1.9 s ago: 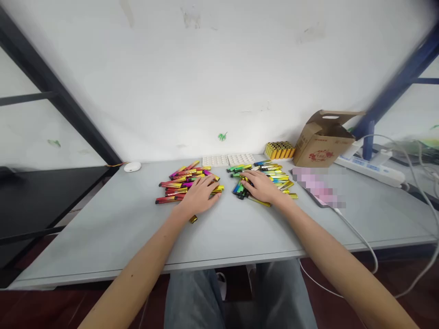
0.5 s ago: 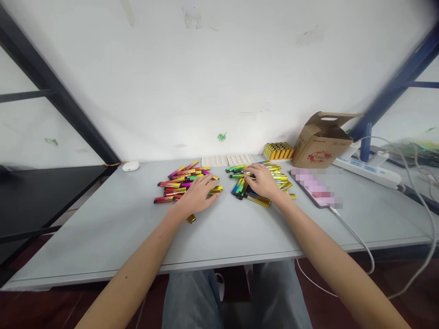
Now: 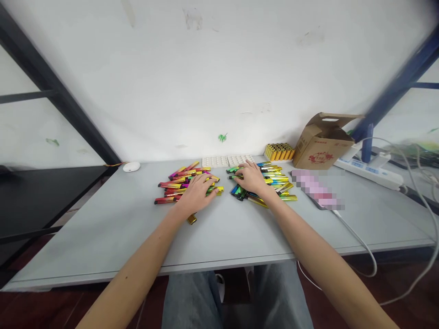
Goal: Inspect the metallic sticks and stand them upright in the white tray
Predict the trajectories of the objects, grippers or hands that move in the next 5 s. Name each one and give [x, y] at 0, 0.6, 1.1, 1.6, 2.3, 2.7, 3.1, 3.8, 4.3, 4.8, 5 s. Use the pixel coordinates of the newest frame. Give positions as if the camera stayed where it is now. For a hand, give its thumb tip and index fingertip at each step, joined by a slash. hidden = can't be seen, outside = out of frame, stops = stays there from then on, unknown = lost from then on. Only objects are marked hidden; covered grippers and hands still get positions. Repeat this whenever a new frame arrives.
green and gold metallic stick: hidden [234, 166] [229, 175] [213, 168] [218, 173] [216, 174] [216, 177] [216, 178] [221, 180] stops
left hand: [217, 189]/[220, 182] [220, 180]/[220, 170] [239, 182]/[239, 181] [212, 164]/[218, 172] [225, 170]/[227, 168] [219, 168]/[225, 169] [211, 163]/[217, 176] [216, 170]/[218, 176] [221, 171]/[223, 179] [219, 170]/[225, 175] [224, 170]/[225, 176]
right hand: [236, 178]/[235, 178] [233, 164]/[230, 168] [233, 175]/[228, 174] [245, 167]/[241, 167] [252, 163]/[243, 170] [249, 166]/[241, 172] [249, 166]/[241, 171] [248, 167]/[241, 172] [248, 166]/[241, 171] [247, 166]/[240, 172] [245, 167]/[236, 172]

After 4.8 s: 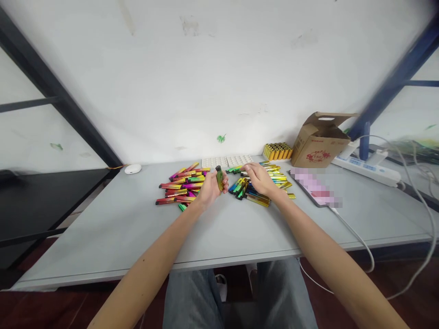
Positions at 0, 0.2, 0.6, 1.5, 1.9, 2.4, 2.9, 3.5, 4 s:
green and gold metallic stick: [219, 178] [221, 178] [232, 174] [261, 160] [263, 161] [263, 160] [262, 162] [256, 164] [251, 168]
white slotted plastic tray: [239, 160] [239, 160] [239, 160] [239, 160] [239, 160] [237, 163] [228, 164] [236, 175] [233, 179]
left hand: [218, 171]/[224, 176] [223, 171]/[224, 176] [237, 182]/[227, 164] [243, 174]/[237, 168] [240, 174]/[234, 172] [235, 168]/[233, 161] [227, 170]/[220, 155] [226, 188]/[221, 168] [213, 191]/[214, 183]
right hand: [246, 166]/[239, 172] [243, 167]/[234, 172] [230, 179]/[230, 183] [261, 151]/[257, 149] [263, 153]/[261, 150] [263, 153]/[261, 149] [259, 154]/[256, 153] [246, 165]/[245, 164] [244, 168]/[243, 171]

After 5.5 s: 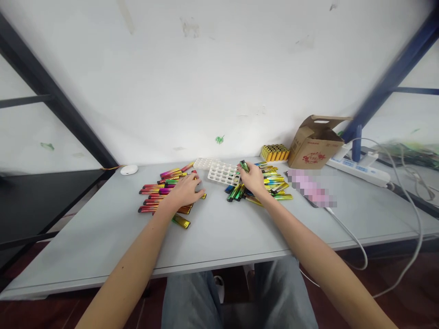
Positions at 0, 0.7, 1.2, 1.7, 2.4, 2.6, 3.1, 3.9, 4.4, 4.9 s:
green and gold metallic stick: [245, 167] [235, 169] [236, 170] [241, 168] [239, 167] [236, 168] [229, 173] stops
white slotted plastic tray: [224, 174] [217, 181] [219, 187] stops
left hand: [204, 189]/[202, 185] [206, 192]/[205, 177] [210, 196]/[205, 179] [213, 197]/[210, 179] [214, 198]/[214, 183] stops
right hand: [239, 167]/[238, 168] [230, 171]/[229, 173] [233, 171]/[230, 172] [237, 162]/[232, 159] [239, 159]/[234, 162] [233, 162]/[229, 165] [229, 172]/[226, 172] [238, 163]/[236, 158] [235, 179]/[238, 170] [246, 157]/[245, 168]

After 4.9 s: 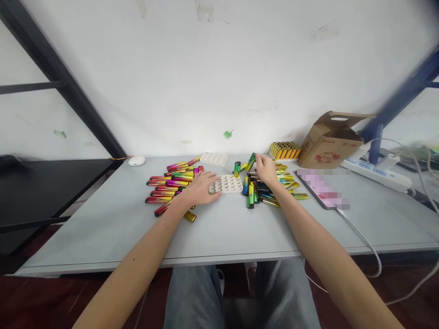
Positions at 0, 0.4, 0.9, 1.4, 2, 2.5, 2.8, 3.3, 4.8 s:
green and gold metallic stick: [250, 163] [260, 156] [246, 166] [247, 171] [244, 171] [241, 172] [242, 171] [243, 166] [231, 171]
right hand: [255, 153]/[253, 164] [265, 143]/[258, 151] [242, 163]/[241, 160] [245, 161]/[249, 171] [242, 165]/[245, 171] [241, 165]/[243, 173] [247, 156]/[240, 169] [244, 160]/[234, 158] [231, 172]/[231, 166]

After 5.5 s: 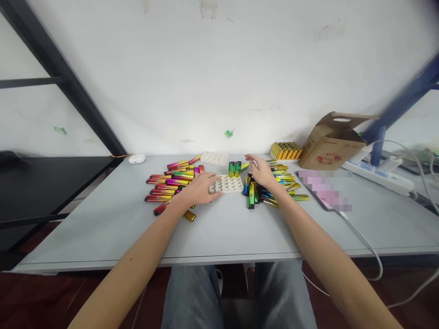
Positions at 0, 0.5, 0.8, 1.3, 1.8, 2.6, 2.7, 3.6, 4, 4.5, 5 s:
green and gold metallic stick: [244, 167] [246, 169] [247, 170] [256, 157] [256, 158] [229, 170] [227, 169] [209, 171] stops
left hand: [221, 193]/[221, 179] [220, 192]/[221, 178] [221, 192]/[221, 178] [221, 188]/[222, 176] [221, 188]/[221, 174] [237, 182]/[238, 182] [233, 176]/[234, 180] [215, 165]/[217, 166] [207, 160]/[210, 172] [210, 165]/[211, 173] [210, 165]/[212, 173]
right hand: [249, 160]/[243, 157] [245, 171]/[240, 167] [245, 172]/[243, 169] [255, 157]/[254, 155] [255, 151]/[252, 152] [229, 174]/[219, 174] [236, 166]/[221, 168] [270, 145]/[250, 154] stops

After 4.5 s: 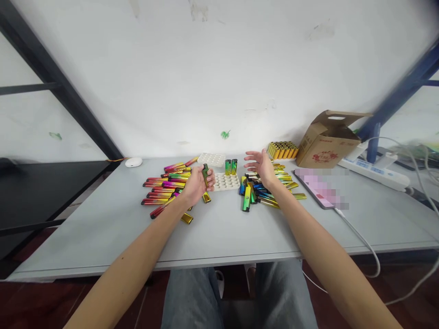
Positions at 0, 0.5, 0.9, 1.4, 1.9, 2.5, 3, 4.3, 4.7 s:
green and gold metallic stick: [205, 176] [205, 176] [208, 178] [211, 176] [212, 174] [208, 169] [217, 166] [222, 166] [222, 166]
left hand: [205, 166]/[207, 175] [206, 167]/[208, 174] [208, 169]/[210, 176] [211, 167]/[214, 171] [215, 167]/[220, 169] [212, 164]/[213, 164] [223, 164]/[222, 162] [226, 189]/[222, 175] [225, 188]/[224, 172]
right hand: [263, 146]/[246, 154] [264, 145]/[247, 153] [264, 146]/[247, 154] [264, 147]/[246, 155] [252, 150]/[244, 156] [246, 157]/[241, 161] [244, 159]/[239, 163] [248, 192]/[240, 188] [255, 198]/[233, 197]

